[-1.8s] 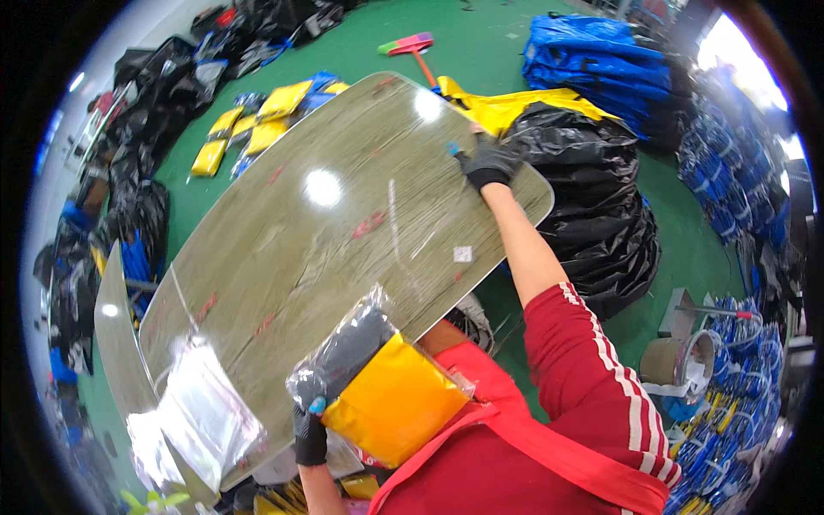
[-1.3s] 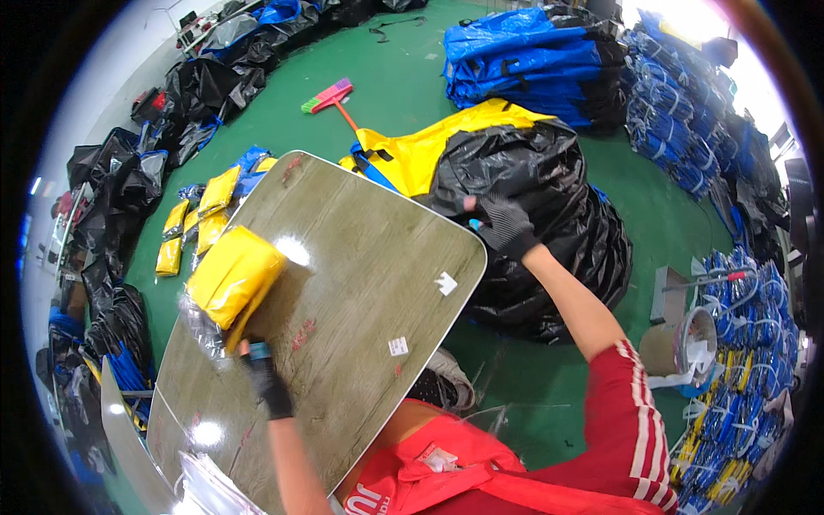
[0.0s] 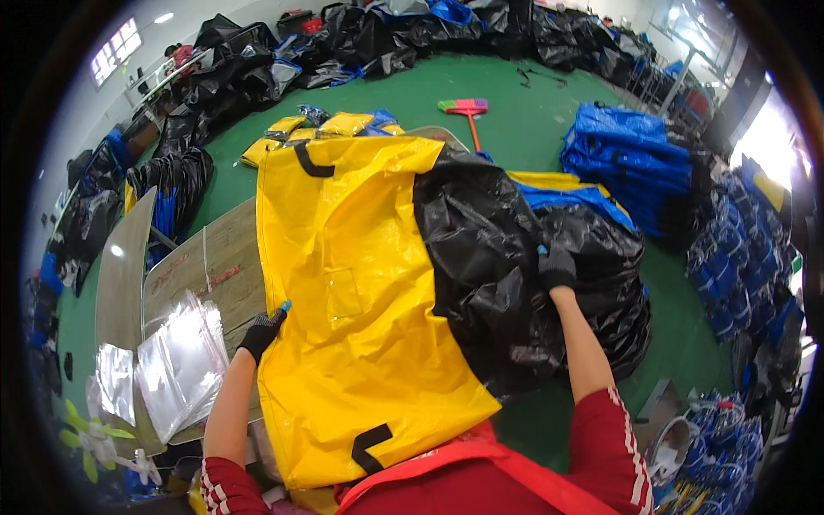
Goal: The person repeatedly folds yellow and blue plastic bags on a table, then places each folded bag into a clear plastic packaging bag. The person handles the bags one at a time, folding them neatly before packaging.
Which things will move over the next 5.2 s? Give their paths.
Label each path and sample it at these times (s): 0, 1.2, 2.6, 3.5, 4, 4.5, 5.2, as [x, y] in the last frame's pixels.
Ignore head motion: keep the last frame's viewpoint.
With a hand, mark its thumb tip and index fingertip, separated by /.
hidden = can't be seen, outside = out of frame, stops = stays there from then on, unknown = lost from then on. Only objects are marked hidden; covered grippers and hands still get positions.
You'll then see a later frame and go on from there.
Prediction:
large yellow and black bag with handles: [406, 290] [373, 297] [359, 303] [364, 321] [355, 327] [370, 302] [376, 334]
left hand: [285, 310]/[277, 317] [350, 337]/[337, 301] [203, 316]/[190, 316] [403, 459]/[414, 434] [267, 485]/[256, 486] [339, 302]/[331, 280] [230, 294]/[231, 290]
right hand: [540, 248]/[548, 238] [537, 185]/[550, 191] [551, 214]/[555, 200] [422, 203]/[431, 173] [422, 214]/[436, 189] [424, 205]/[415, 182] [457, 273]/[435, 268]

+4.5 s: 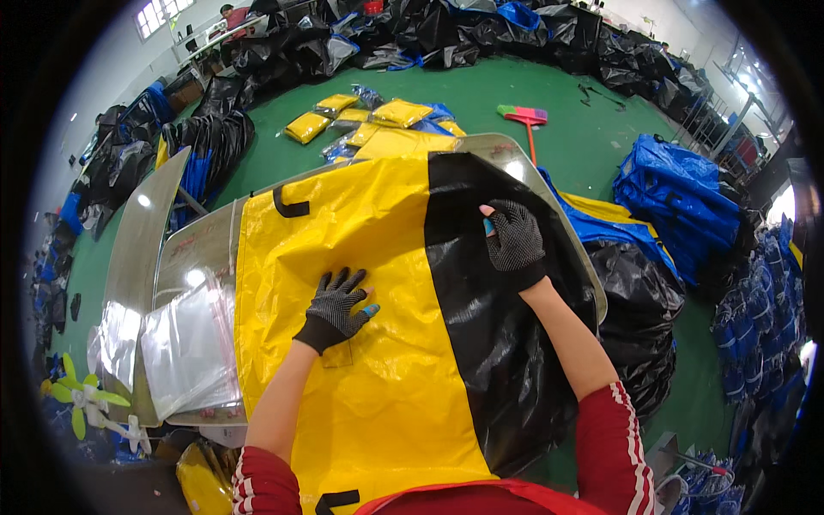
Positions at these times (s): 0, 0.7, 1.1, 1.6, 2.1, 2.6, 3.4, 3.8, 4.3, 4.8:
large yellow and black bag with handles: [406, 315] [409, 351] [411, 356] [416, 350] [423, 359] [439, 336] [423, 326] [390, 335] [392, 350] [406, 343]
left hand: [374, 314]/[369, 287] [253, 283]/[255, 278] [321, 306]/[305, 264] [350, 289]/[338, 253] [469, 320]/[483, 292] [537, 359]/[555, 334] [499, 365]/[508, 334] [260, 451]/[261, 424] [224, 402]/[205, 376] [310, 349]/[302, 326]
right hand: [486, 224]/[481, 197] [506, 304]/[484, 294] [483, 285]/[482, 243] [500, 314]/[503, 281] [516, 295]/[519, 247] [540, 354]/[539, 340] [493, 313]/[492, 307] [493, 310]/[499, 307] [489, 312]/[498, 306] [484, 327]/[506, 312]

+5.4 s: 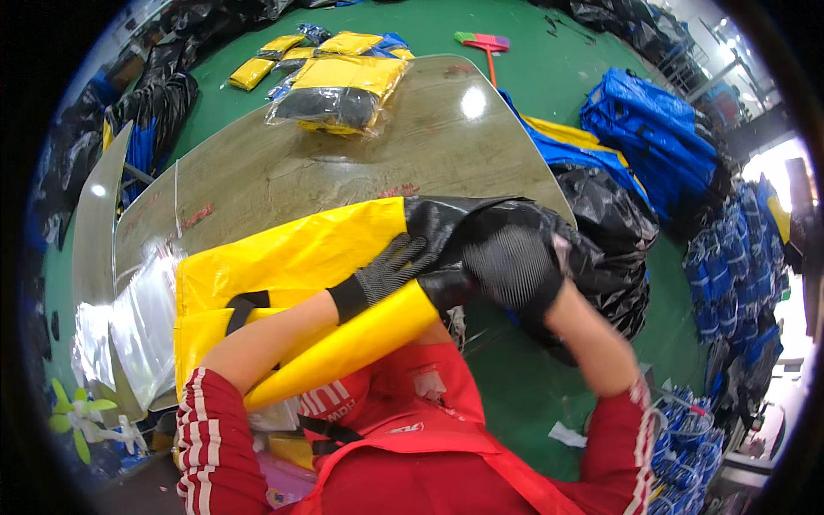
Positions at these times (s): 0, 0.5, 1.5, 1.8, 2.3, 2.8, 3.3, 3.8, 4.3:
large yellow and black bag with handles: [373, 270] [359, 272] [372, 268] [382, 261] [313, 290] [313, 292] [316, 299] [344, 259] [389, 258]
left hand: [424, 290]/[439, 257] [236, 324]/[232, 298] [438, 265]/[423, 213] [470, 269]/[448, 207] [443, 256]/[435, 230] [344, 287]/[335, 254] [208, 345]/[207, 340] [232, 262]/[242, 231] [429, 261]/[434, 214]
right hand: [466, 262]/[466, 245] [449, 200]/[466, 204] [489, 199]/[485, 178] [525, 210]/[528, 188] [408, 263]/[401, 212] [342, 285]/[347, 223] [293, 301]/[291, 265] [339, 329]/[330, 310] [363, 348]/[355, 321]

